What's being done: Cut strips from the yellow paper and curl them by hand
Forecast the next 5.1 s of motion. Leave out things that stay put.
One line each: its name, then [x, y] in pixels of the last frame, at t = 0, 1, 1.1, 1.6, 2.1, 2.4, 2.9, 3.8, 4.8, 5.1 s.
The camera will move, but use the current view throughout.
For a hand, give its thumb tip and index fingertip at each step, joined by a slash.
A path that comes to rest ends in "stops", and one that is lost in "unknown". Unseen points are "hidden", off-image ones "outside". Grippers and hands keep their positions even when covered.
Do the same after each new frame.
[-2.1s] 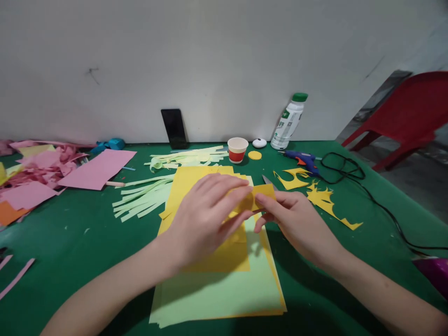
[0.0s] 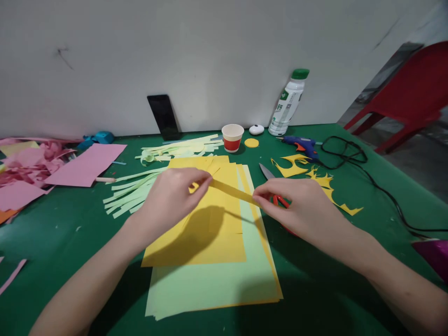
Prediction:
folded yellow paper strip: [234, 192] [252, 199] [252, 196] [265, 214] [294, 197] [271, 209] [273, 203] [238, 201] [224, 195] [230, 183]
left hand: [210, 181]/[210, 185] [218, 191]/[221, 196] [211, 185]/[214, 189] [242, 209]/[242, 213] [210, 177]/[212, 180] [241, 203]/[240, 201] [220, 190]/[222, 193] [231, 203]/[232, 212] [205, 194]/[208, 201] [202, 173]/[205, 175]

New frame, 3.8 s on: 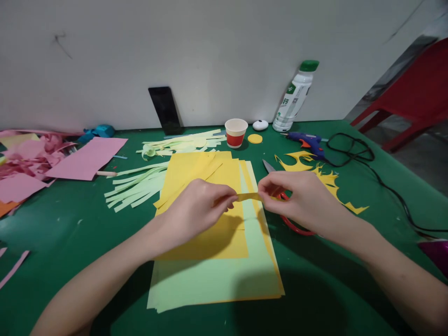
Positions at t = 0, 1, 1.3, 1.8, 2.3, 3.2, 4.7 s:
folded yellow paper strip: [242, 197] [227, 190] [233, 178] [224, 185] [214, 187] [215, 185] [196, 167]
scissors with red and yellow handles: [287, 197] [287, 197] [287, 197] [287, 197] [287, 197] [313, 182] [279, 221]
left hand: [234, 198]/[236, 208] [208, 189]/[211, 196] [205, 167]/[208, 169] [234, 179]/[248, 187] [235, 187]/[239, 190] [237, 188]/[239, 187] [210, 170]/[221, 171]
right hand: [262, 194]/[263, 202] [288, 178]/[258, 179] [254, 189]/[256, 192] [227, 191]/[234, 209] [266, 197]/[263, 201] [310, 189]/[295, 192] [285, 252]/[257, 270]

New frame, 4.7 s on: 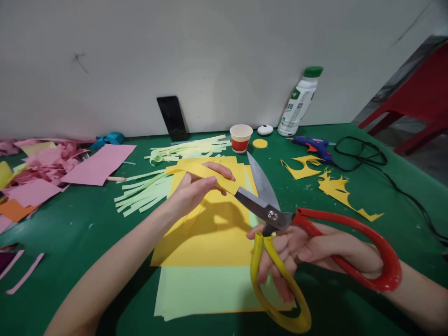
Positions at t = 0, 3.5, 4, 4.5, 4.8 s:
scissors with red and yellow handles: [290, 229] hidden [298, 252] stops
left hand: [218, 177]/[229, 177] [229, 181]/[233, 161] [239, 208]/[242, 193] [236, 205]/[238, 191] [236, 204]/[239, 194]

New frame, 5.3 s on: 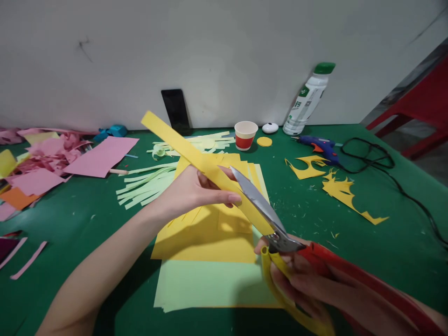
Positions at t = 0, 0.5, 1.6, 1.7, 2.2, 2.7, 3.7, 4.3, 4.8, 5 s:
folded yellow paper strip: [208, 168] [184, 148] [233, 169] [226, 178] [247, 210] [250, 216] [254, 218] [252, 216] [250, 211] [250, 212]
scissors with red and yellow handles: [298, 251] [296, 224] [296, 197] stops
left hand: [241, 200]/[244, 184] [215, 150]/[214, 149] [260, 207]/[259, 200] [268, 237]/[257, 235] [264, 202]/[266, 214] [266, 203]/[270, 211] [249, 203]/[235, 218] [248, 202]/[234, 217] [247, 201]/[236, 220] [249, 206]/[235, 221]
right hand: [280, 272]/[281, 289] [282, 212]/[298, 238] [268, 182]/[272, 197] [272, 181]/[280, 195] [289, 175]/[301, 200] [267, 190]/[271, 199] [248, 197]/[262, 205] stops

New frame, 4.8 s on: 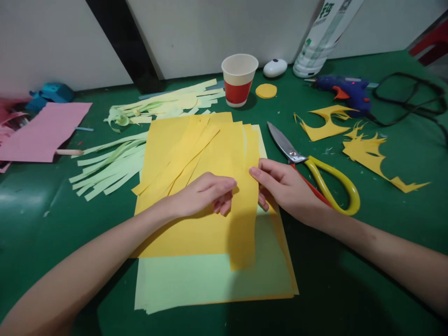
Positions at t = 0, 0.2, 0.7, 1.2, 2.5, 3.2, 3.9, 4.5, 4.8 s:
folded yellow paper strip: [244, 196] [244, 197] [245, 192] [245, 190] [242, 182] [245, 183] [237, 176] [237, 174] [234, 167]
left hand: [240, 182]/[225, 210] [242, 189]/[224, 209] [239, 177]/[224, 202] [241, 182]/[222, 207] [239, 178]/[222, 200] [243, 188]/[225, 209] [245, 193]/[226, 213] [244, 192]/[224, 212] [244, 192]/[222, 214]

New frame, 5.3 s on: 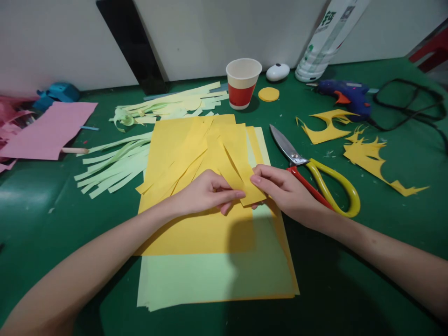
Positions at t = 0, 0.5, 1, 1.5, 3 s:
folded yellow paper strip: [236, 166] [233, 163] [234, 159] [237, 158] [178, 164]
left hand: [247, 195]/[227, 216] [248, 196]/[227, 215] [247, 189]/[227, 210] [246, 189]/[235, 206] [190, 128]/[185, 119]
right hand: [248, 177]/[262, 190] [247, 176]/[259, 191] [248, 173]/[258, 186] [251, 172]/[255, 180] [167, 204]/[167, 212]

